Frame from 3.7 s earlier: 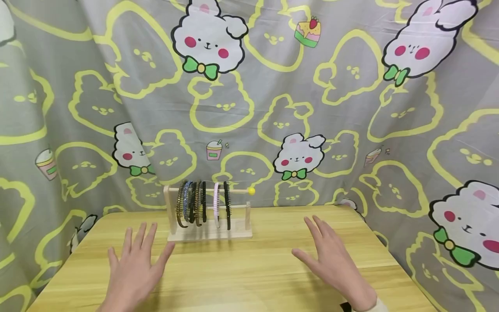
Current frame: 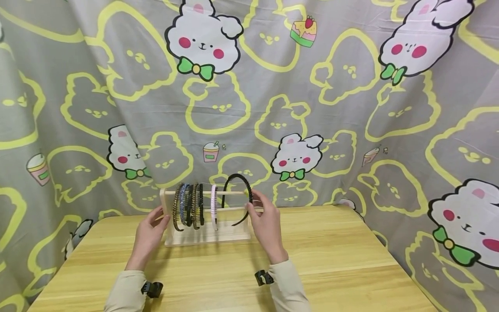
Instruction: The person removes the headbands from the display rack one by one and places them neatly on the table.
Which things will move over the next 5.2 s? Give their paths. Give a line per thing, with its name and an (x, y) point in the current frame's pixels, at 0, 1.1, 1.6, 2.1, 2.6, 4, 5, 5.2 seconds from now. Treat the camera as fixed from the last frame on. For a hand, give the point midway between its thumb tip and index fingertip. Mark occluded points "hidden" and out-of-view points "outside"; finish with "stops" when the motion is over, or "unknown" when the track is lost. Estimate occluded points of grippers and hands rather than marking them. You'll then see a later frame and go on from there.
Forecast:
black toothed headband: (249, 189) (287, 183) (291, 192) (289, 204) (286, 215) (280, 226) (272, 232) (272, 232)
right hand: (249, 198) (288, 194) (292, 203) (289, 216) (288, 226) (279, 238) (273, 216) (264, 208)

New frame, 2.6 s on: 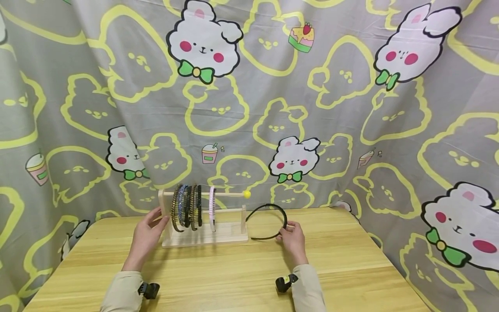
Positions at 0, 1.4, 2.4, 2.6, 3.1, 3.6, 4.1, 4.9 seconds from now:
black toothed headband: (284, 215) (278, 225) (272, 226) stops
pale pink headband: (211, 205) (211, 205) (211, 205) (211, 205) (211, 205) (211, 205) (212, 202) (218, 198)
right hand: (285, 227) (276, 239) (270, 217) (262, 209) (227, 204) (209, 206) (207, 207) (215, 202)

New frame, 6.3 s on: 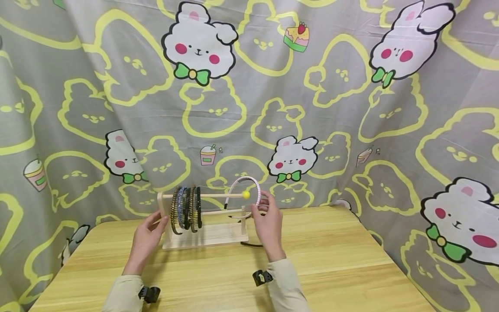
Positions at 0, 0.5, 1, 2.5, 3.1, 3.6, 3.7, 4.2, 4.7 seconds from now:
pale pink headband: (257, 187) (276, 187) (300, 192) (316, 223) stops
right hand: (255, 199) (275, 201) (299, 204) (317, 234) (316, 236) (316, 232) (315, 229) (286, 209) (234, 208)

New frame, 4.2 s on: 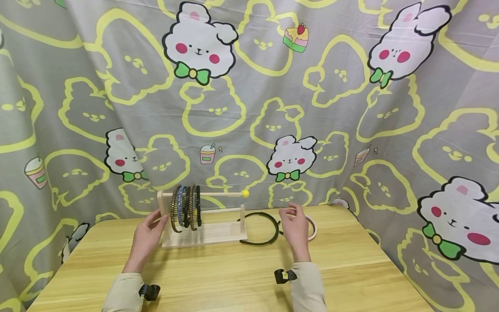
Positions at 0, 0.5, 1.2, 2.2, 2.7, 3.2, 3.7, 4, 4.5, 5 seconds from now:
black comb headband: (199, 205) (199, 205) (198, 201) (216, 194) (231, 192) (249, 190) (271, 188) (287, 188) (335, 191) (358, 205)
right hand: (285, 207) (234, 207) (196, 206) (214, 200) (230, 199) (249, 199) (273, 197) (289, 197) (337, 201) (363, 216)

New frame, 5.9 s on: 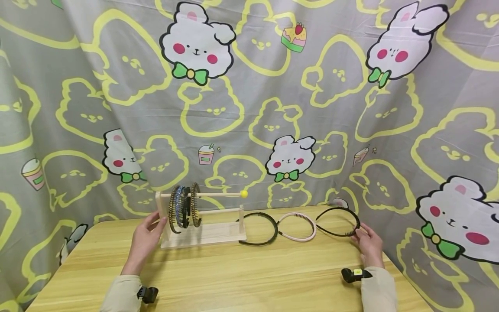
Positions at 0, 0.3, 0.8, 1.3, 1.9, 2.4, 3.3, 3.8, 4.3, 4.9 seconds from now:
black comb headband: (356, 218) (356, 219) (351, 222) (349, 222) (348, 222) (343, 221) stops
right hand: (361, 228) (359, 229) (356, 230) (352, 231) (353, 228) (347, 205) (252, 193) (200, 200) (188, 202) (193, 200)

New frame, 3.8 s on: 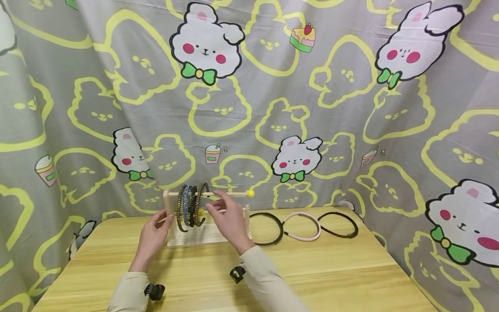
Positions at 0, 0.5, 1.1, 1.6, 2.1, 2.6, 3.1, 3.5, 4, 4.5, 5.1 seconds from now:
brown and gold toothed headband: (199, 203) (199, 200) (204, 200) (226, 189) (250, 184) (275, 188) (305, 193) (330, 202) (310, 219) (266, 251) (242, 263)
right hand: (207, 199) (196, 201) (200, 199) (224, 194) (250, 193) (276, 195) (308, 199) (334, 207) (313, 221) (266, 251) (242, 264)

